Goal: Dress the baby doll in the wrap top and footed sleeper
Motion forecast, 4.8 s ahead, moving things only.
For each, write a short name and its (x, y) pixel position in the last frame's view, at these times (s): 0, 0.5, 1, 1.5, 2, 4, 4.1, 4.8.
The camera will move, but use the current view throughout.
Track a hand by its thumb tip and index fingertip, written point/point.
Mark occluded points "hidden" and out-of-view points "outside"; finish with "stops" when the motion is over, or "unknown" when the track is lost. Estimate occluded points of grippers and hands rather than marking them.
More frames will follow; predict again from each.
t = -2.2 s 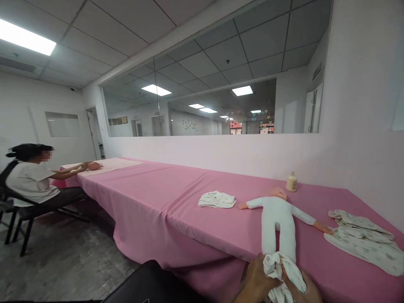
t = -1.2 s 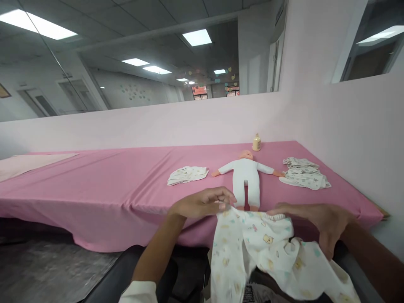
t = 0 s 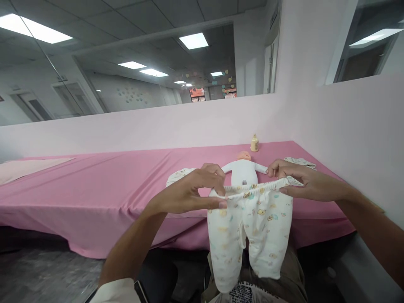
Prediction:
white printed baby pants: (249, 221) hidden hidden (272, 191) (249, 219) (192, 170) stops
white printed long-sleeved baby top: (304, 182) (304, 182) (304, 182) (304, 182) (304, 182) (304, 182) (304, 182) (294, 133)
left hand: (228, 206)/(221, 205) (246, 160)/(245, 159) (251, 173)/(256, 163) (257, 216)/(255, 205) (249, 214)/(249, 198) (205, 163)/(204, 164) (209, 170)/(208, 170) (235, 181)/(233, 176)
right hand: (278, 190)/(276, 186) (257, 162)/(263, 170) (252, 184)/(249, 179) (265, 152)/(268, 144) (252, 226)/(240, 188) (287, 189)/(285, 191) (292, 184)/(290, 184) (303, 144)/(300, 144)

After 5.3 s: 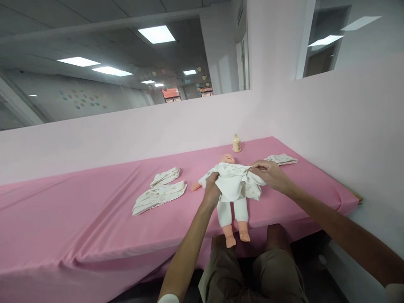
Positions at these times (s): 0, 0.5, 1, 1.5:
white printed long-sleeved baby top: (235, 181) (224, 193) (216, 214) (218, 212)
left hand: (228, 178)/(228, 172) (180, 180)/(181, 175) (179, 220)/(186, 215) (210, 205)/(213, 199)

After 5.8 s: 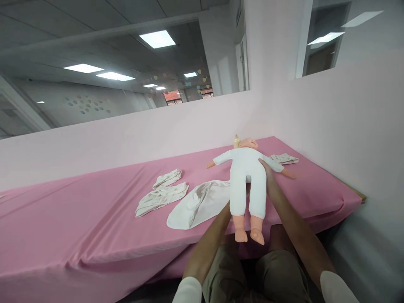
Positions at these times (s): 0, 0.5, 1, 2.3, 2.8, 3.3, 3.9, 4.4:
white printed long-sleeved baby top: hidden hidden (211, 204) (203, 206) (197, 209) (196, 206) (202, 206) (204, 193)
baby doll with white body: hidden hidden (234, 191) (229, 195) (230, 196) (229, 195) (229, 194) (229, 198)

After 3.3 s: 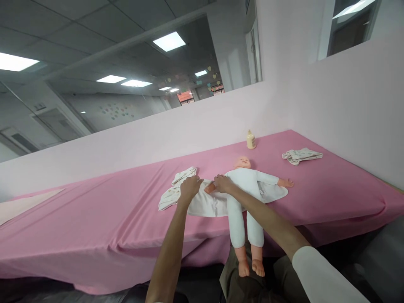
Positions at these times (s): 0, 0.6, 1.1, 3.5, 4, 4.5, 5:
white printed long-sleeved baby top: (211, 202) (217, 202) (219, 190) (264, 182) (264, 186) (265, 182) (261, 185)
left hand: (202, 180)/(199, 185) (215, 184)/(218, 181) (231, 192)/(233, 188) (260, 170)/(259, 164) (267, 173)/(267, 166) (268, 172)/(270, 167) (273, 164)/(269, 161)
right hand: (212, 193)/(215, 183) (217, 182)/(215, 182) (231, 174)/(229, 176) (275, 171)/(276, 175) (273, 187)/(272, 186) (293, 167)/(289, 163) (267, 187)/(263, 177)

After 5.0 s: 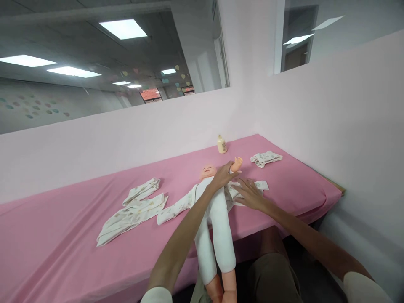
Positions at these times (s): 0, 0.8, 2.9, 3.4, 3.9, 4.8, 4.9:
white printed long-sleeved baby top: (231, 194) (235, 192) (217, 192) (217, 193) (215, 196) stops
right hand: (236, 196)/(232, 185) (238, 179)/(235, 175) (231, 178)/(224, 177) (247, 203)/(244, 199) (236, 201)/(232, 202) (223, 185)/(223, 188) (223, 181)/(223, 185)

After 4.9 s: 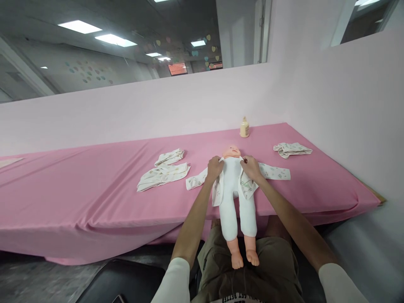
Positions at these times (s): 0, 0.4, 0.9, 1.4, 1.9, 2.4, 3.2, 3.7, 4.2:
left hand: (221, 162)/(222, 164) (225, 158)/(226, 157) (230, 159)/(232, 161) (228, 161)/(232, 161) (230, 159)/(231, 161) (230, 160)/(233, 160) (225, 170)/(228, 173) (231, 169)/(234, 171) (231, 167)/(234, 170)
right hand: (243, 162)/(243, 165) (239, 154)/(237, 158) (235, 156)/(232, 159) (234, 160)/(229, 159) (234, 165)/(226, 162) (234, 164)/(229, 159) (241, 168)/(239, 174) (239, 167)/(234, 169) (238, 167)/(234, 169)

